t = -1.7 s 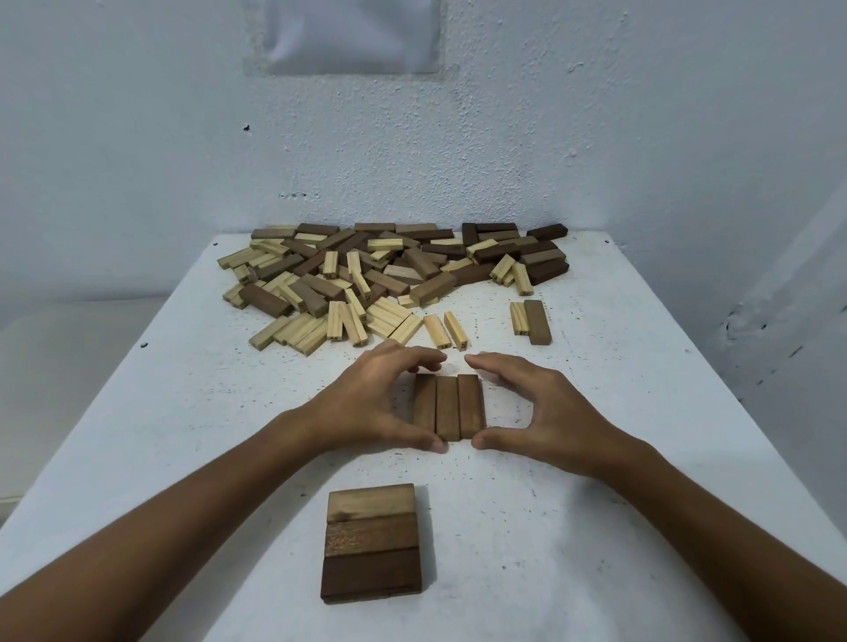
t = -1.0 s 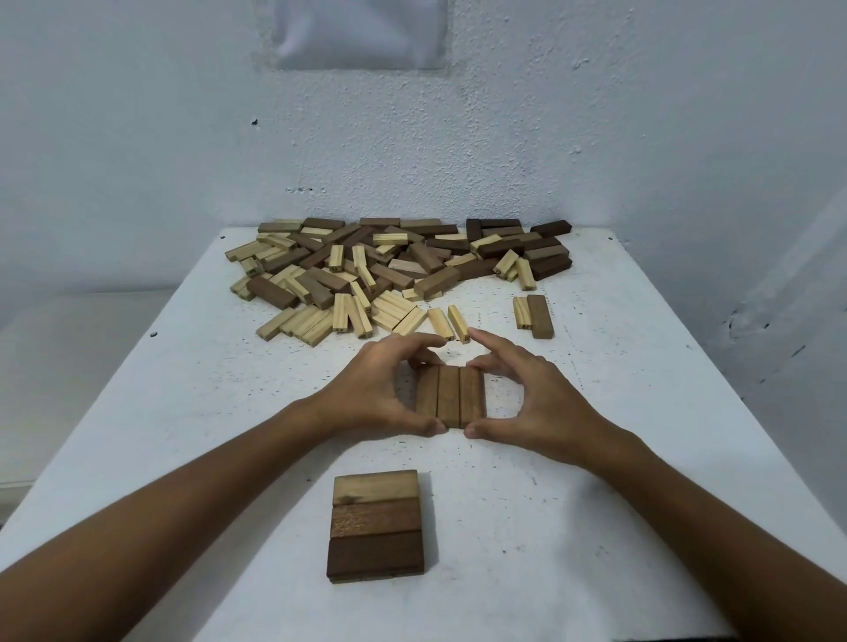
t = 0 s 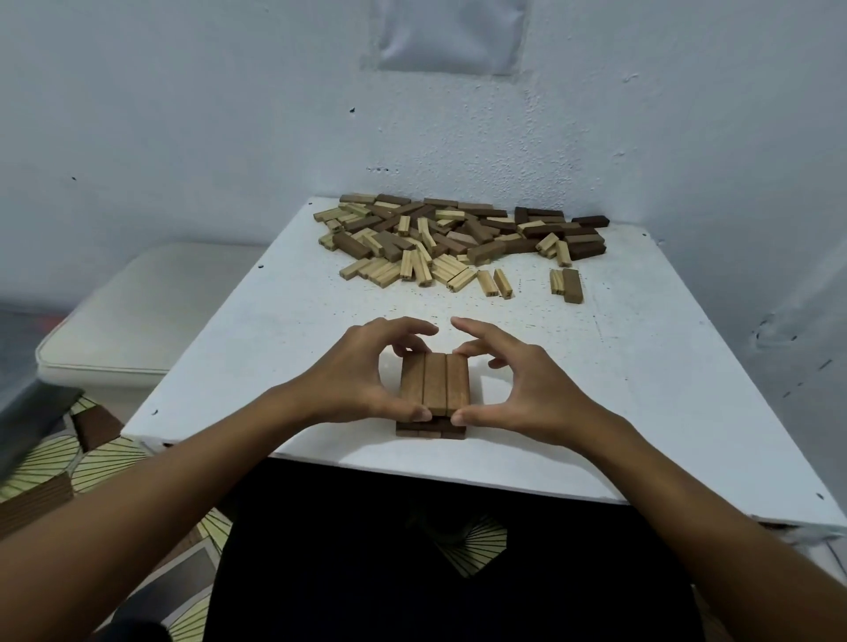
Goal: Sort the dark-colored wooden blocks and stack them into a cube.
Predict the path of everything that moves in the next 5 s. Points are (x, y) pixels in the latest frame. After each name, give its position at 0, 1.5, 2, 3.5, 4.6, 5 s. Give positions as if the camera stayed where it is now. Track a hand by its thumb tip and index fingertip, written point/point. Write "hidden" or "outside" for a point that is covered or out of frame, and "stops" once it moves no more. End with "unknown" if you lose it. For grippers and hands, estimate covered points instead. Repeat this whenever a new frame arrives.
row of three brown wooden blocks: (435, 383) (433, 389) (431, 402) stops
brown wooden block: hidden hidden hidden hidden (431, 327) (409, 315)
dark brown wooden block: hidden (481, 365) hidden hidden (493, 329) (487, 336)
left hand: (434, 412)/(442, 328) (433, 421)/(443, 343) (431, 369)/(435, 321) (492, 263)/(484, 251) (434, 333)/(441, 309) (421, 310)/(406, 302)
right hand: (447, 416)/(449, 314) (444, 428)/(448, 326) (452, 379)/(456, 306) (510, 261)/(514, 260) (477, 330)/(481, 319) (475, 303)/(484, 292)

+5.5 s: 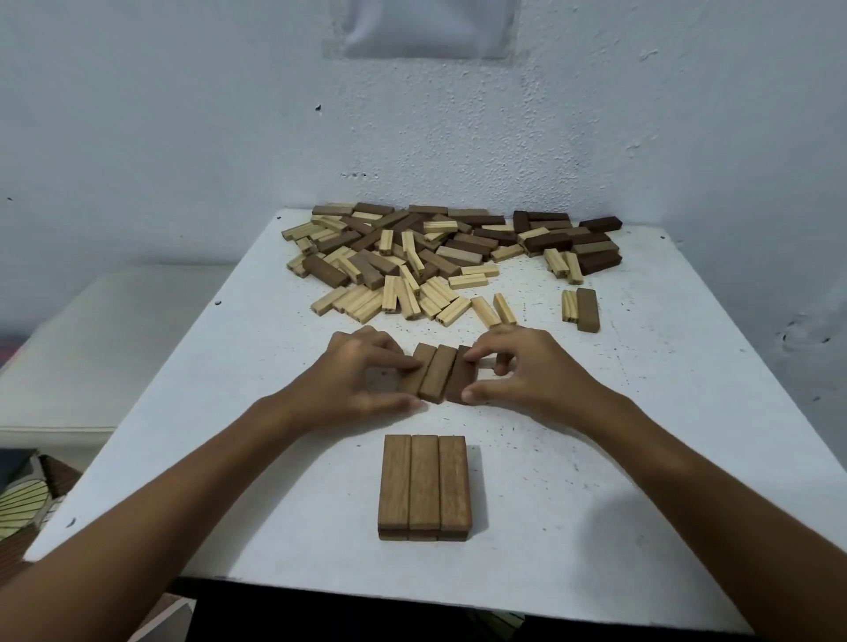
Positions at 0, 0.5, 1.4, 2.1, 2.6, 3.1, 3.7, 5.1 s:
brown wooden block: (416, 368) (430, 343) (431, 341) (432, 341) (433, 340) (433, 343) (430, 356) (424, 450)
brown wooden block: (438, 373) (436, 359) (432, 356) (432, 356) (433, 357) (433, 358) (430, 374) (425, 473)
dark brown wooden block: (462, 376) (450, 374) (432, 376) (431, 377) (433, 377) (432, 375) (431, 397) (425, 501)
left hand: (426, 397)/(423, 357) (449, 387)/(435, 343) (369, 300)/(380, 283) (374, 302)/(386, 288) (409, 364)/(397, 312) (414, 388)/(403, 318) (411, 415)/(397, 331) (402, 500)/(394, 399)
right hand: (460, 396)/(458, 351) (479, 373)/(455, 355) (481, 300)/(494, 281) (485, 307)/(494, 287) (458, 352)/(454, 315) (448, 391)/(450, 310) (452, 415)/(450, 339) (455, 484)/(450, 392)

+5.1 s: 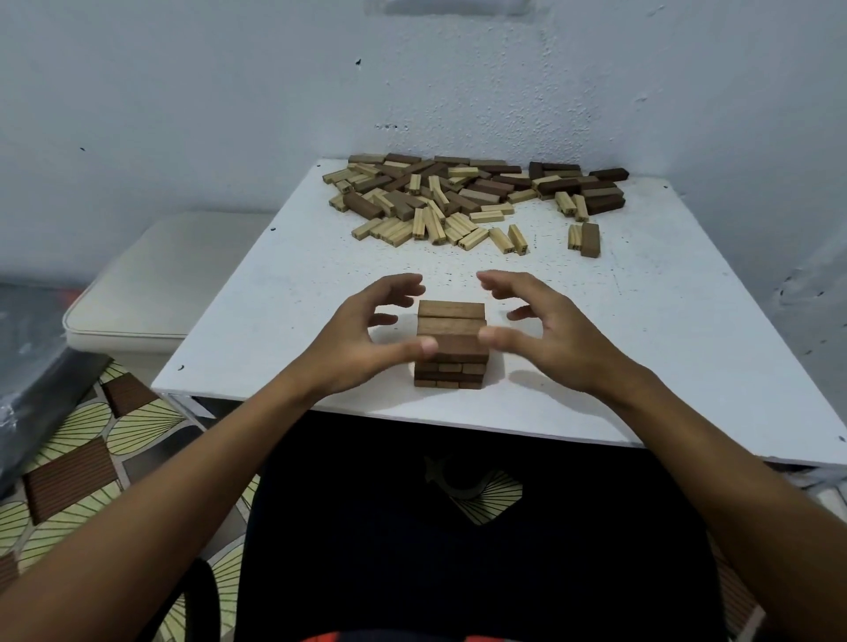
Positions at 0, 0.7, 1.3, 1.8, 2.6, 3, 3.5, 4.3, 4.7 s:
left hand: (435, 334)/(427, 279) (389, 297)/(418, 285) (394, 291)/(422, 287) (386, 288)/(423, 288) (371, 268)/(398, 269) (433, 218)/(427, 198) (470, 204)/(469, 195) (480, 215)/(462, 206) (479, 214)/(467, 200)
right hand: (475, 325)/(472, 271) (506, 295)/(456, 315) (499, 301)/(458, 314) (506, 298)/(458, 314) (530, 273)/(501, 264) (502, 213)/(508, 199) (470, 199)/(468, 183) (492, 209)/(487, 195) (490, 207)/(489, 184)

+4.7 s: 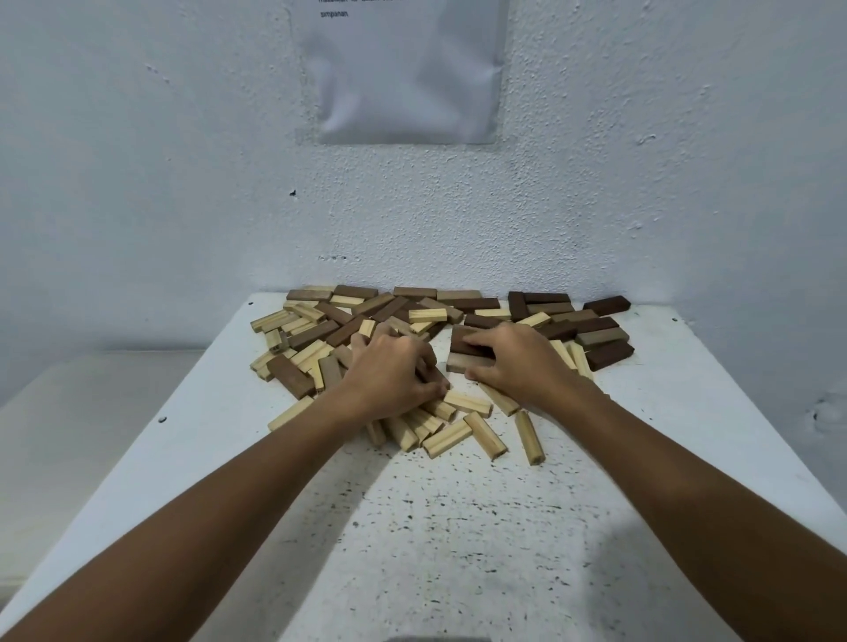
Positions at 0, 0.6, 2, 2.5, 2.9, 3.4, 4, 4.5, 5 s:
reddish-brown wooden block: (435, 379) (422, 432) (413, 503) (415, 509) (412, 508) (413, 508) (397, 486) (369, 626) outside
pale tan wooden block: (467, 363) (468, 418) (448, 530) (440, 510) (439, 510) (438, 510) (429, 489) (411, 632) outside
dark red-brown wooden block: (468, 340) (481, 404) (474, 517) (467, 506) (468, 508) (466, 508) (462, 486) (452, 628) outside
left hand: (450, 382)/(434, 358) (432, 470)/(431, 418) (443, 602)/(430, 492) (433, 575)/(427, 492) (439, 583)/(427, 467) (440, 574)/(433, 452) (430, 614)/(421, 448) outside/(400, 627) outside/(396, 637)
right hand: (465, 367)/(461, 333) (463, 437)/(467, 379) (469, 586)/(451, 495) (442, 573)/(449, 487) (455, 577)/(450, 456) (453, 575)/(447, 453) (448, 581)/(437, 442) outside/(409, 593) outside/(407, 626)

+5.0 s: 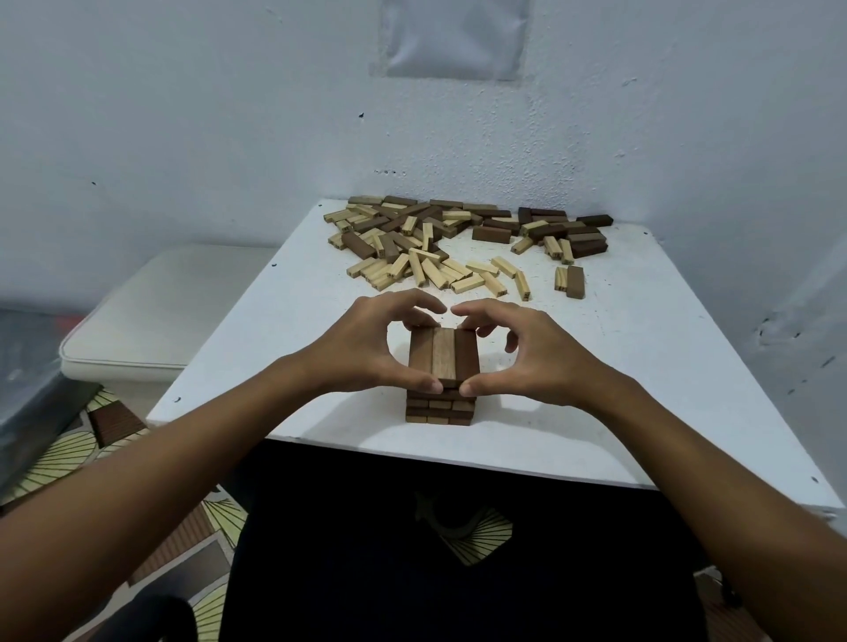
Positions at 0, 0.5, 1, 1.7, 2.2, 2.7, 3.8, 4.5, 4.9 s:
grey-brown wooden block: hidden hidden hidden hidden hidden hidden (395, 256) (397, 275) (402, 306)
orange-brown wooden block: hidden hidden hidden hidden hidden hidden (458, 234) (431, 254) (437, 275)
left hand: (442, 389)/(444, 311) (446, 392)/(447, 315) (446, 390)/(447, 316) (431, 363)/(437, 332) (427, 332)/(433, 316) (405, 265)/(400, 260) (392, 252)/(403, 249) (404, 286)/(402, 261) (409, 319)/(412, 288)
right hand: (459, 389)/(449, 308) (459, 393)/(450, 311) (459, 392)/(450, 311) (473, 368)/(460, 325) (470, 348)/(460, 315) (459, 277)/(456, 261) (462, 249)/(451, 236) (431, 276)/(424, 263) (429, 256)/(417, 240)

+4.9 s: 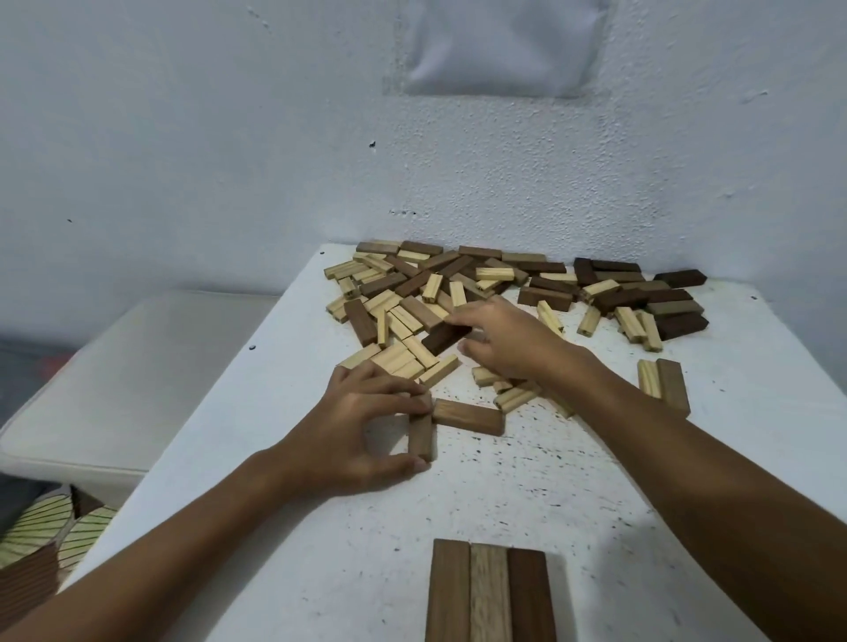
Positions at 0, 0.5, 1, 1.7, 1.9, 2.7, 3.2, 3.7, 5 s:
grey-brown wooden block: (421, 433) (439, 428) (430, 429) (456, 450) (455, 446) (434, 458) (432, 454) (432, 458) (444, 423)
orange-brown wooden block: (468, 417) (468, 417) (476, 441) (483, 447) (483, 446) (462, 462) (460, 455) (456, 457) (448, 441)
very dark brown wooden block: (446, 335) (479, 367) (466, 444) (507, 453) (506, 451) (513, 420) (485, 452) (482, 457) (456, 466)
left hand: (430, 460)/(435, 400) (456, 461)/(450, 402) (444, 473)/(434, 407) (479, 491)/(469, 419) (487, 491)/(484, 389) (469, 497)/(463, 414) (471, 493)/(457, 414) (469, 499)/(452, 413) (389, 391)/(403, 357)
right hand: (458, 338)/(442, 313) (487, 370)/(480, 349) (476, 452)/(469, 428) (513, 465)/(506, 436) (537, 433)/(507, 398) (518, 443)/(511, 384) (480, 479)/(473, 423) (494, 456)/(475, 417) (521, 373)/(485, 343)

